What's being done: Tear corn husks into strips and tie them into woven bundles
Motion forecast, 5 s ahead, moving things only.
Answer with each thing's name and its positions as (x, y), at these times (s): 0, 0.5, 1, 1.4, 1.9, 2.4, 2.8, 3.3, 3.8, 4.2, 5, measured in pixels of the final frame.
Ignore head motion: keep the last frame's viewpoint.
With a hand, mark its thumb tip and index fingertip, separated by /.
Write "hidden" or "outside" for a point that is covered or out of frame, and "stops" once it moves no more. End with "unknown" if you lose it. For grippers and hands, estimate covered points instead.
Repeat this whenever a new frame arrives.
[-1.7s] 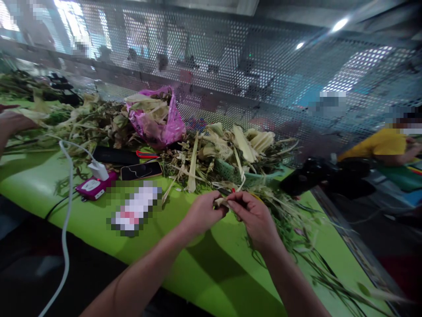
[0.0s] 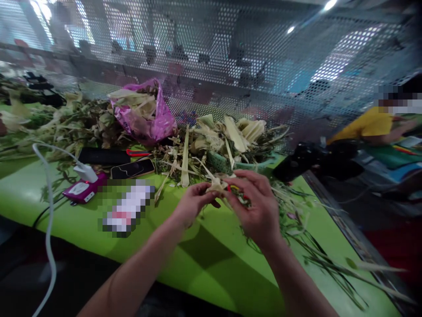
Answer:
knotted bundle of corn husk strips: (217, 187) (211, 180) (223, 192) (202, 179) (202, 179) (202, 179) (208, 179) (217, 185) (222, 191) (223, 196) (231, 208)
left hand: (224, 193)/(222, 193) (213, 182)/(212, 183) (228, 197)/(223, 197) (209, 181)/(206, 178) (212, 182)/(207, 179) (208, 179)/(208, 180) (211, 180)/(209, 180) (218, 187)/(212, 193) (224, 194)/(226, 198) (228, 199)/(231, 201) (235, 215)/(229, 220)
right hand: (229, 192)/(224, 183) (224, 190)/(225, 193) (232, 184)/(233, 185) (209, 200)/(209, 200) (211, 197)/(210, 196) (204, 212)/(205, 215) (219, 190)/(221, 196) (228, 182)/(230, 189) (226, 187)/(225, 188) (233, 183)/(237, 185) (230, 184)/(231, 187)

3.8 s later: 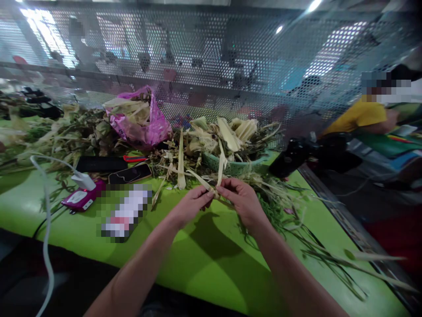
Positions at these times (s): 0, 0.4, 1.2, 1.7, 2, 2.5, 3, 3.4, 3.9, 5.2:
knotted bundle of corn husk strips: (216, 191) (217, 196) (225, 207) (208, 185) (206, 186) (217, 193) (217, 195) (210, 187) (203, 184) (199, 182)
left hand: (217, 193)/(219, 197) (221, 198)/(225, 200) (229, 213)/(224, 219) (211, 186)/(214, 189) (209, 185)/(212, 187) (219, 193)/(219, 197) (219, 195)/(217, 199) (211, 187)/(211, 188) (204, 182)/(202, 184) (200, 179)/(199, 181)
right hand: (218, 187)/(219, 188) (225, 182)/(230, 185) (222, 184)/(224, 187) (215, 193)/(215, 194) (216, 192)/(216, 195) (219, 189)/(218, 187) (220, 188)/(221, 189) (224, 185)/(225, 179) (207, 198)/(206, 197) (209, 194)/(210, 201)

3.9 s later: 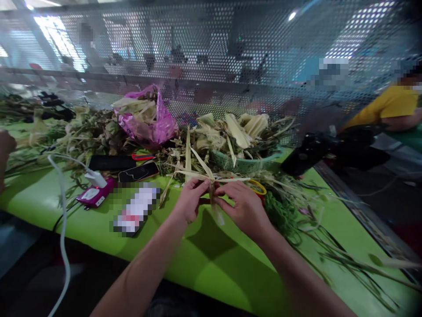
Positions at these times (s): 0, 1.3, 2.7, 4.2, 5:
knotted bundle of corn husk strips: (212, 181) (208, 180) (220, 183) (235, 178) (224, 187)
left hand: (212, 180)/(210, 182) (209, 177)/(207, 179) (218, 182)/(219, 189) (190, 165)/(199, 162) (227, 191)/(221, 196)
right hand: (216, 196)/(215, 196) (218, 192)/(219, 199) (222, 187)/(222, 184) (237, 179)/(236, 181) (228, 184)/(226, 185)

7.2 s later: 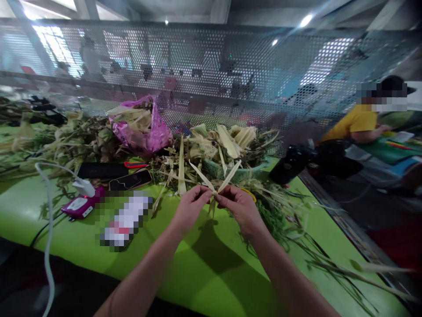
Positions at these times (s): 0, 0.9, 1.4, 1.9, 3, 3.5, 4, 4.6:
knotted bundle of corn husk strips: (215, 194) (216, 196) (217, 195) (212, 195) (216, 197) (217, 202) (202, 190) (199, 188)
left hand: (213, 193)/(213, 195) (215, 196)/(212, 198) (215, 197)/(215, 195) (217, 198)/(216, 197) (217, 198)/(217, 200) (218, 209)/(219, 214) (203, 187)/(202, 191) (200, 184)/(199, 187)
right hand: (215, 196)/(216, 195) (218, 194)/(219, 190) (219, 193)/(222, 194) (214, 197)/(219, 201) (218, 195)/(221, 195) (212, 200)/(217, 199) (218, 194)/(219, 189) (202, 200)/(203, 204)

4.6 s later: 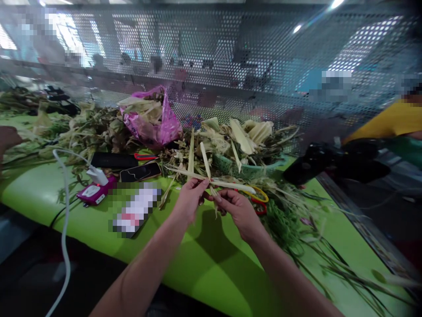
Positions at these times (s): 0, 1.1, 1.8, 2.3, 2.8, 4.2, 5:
knotted bundle of corn husk strips: (210, 183) (217, 187) (227, 196) (217, 186) (216, 188) (223, 195) (219, 193)
left hand: (212, 179)/(210, 182) (218, 185)/(216, 191) (232, 200)/(227, 204) (220, 186)/(218, 190) (218, 187)/(215, 190) (227, 193)/(227, 194) (220, 197)/(222, 197)
right hand: (214, 196)/(214, 199) (230, 186)/(228, 193) (228, 190)/(228, 193) (228, 193)/(227, 186) (223, 197)/(218, 194) (231, 190)/(232, 195) (226, 202)/(223, 192)

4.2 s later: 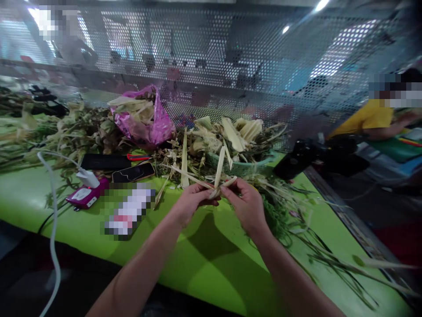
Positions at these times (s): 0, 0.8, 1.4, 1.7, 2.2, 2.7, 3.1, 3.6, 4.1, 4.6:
left hand: (218, 190)/(219, 190) (212, 194)/(214, 194) (215, 189)/(219, 189) (212, 190)/(217, 191) (214, 201)/(214, 206) (215, 195)/(213, 208) (213, 190)/(213, 199) (204, 193)/(211, 196) (209, 197)/(211, 194) (210, 199)/(212, 198)
right hand: (223, 187)/(223, 191) (218, 198)/(214, 189) (219, 188)/(224, 189) (222, 186)/(220, 185) (215, 193)/(220, 193) (227, 183)/(224, 181) (218, 191)/(217, 192) (221, 190)/(219, 191) (219, 193)/(216, 195) (219, 195)/(212, 191)

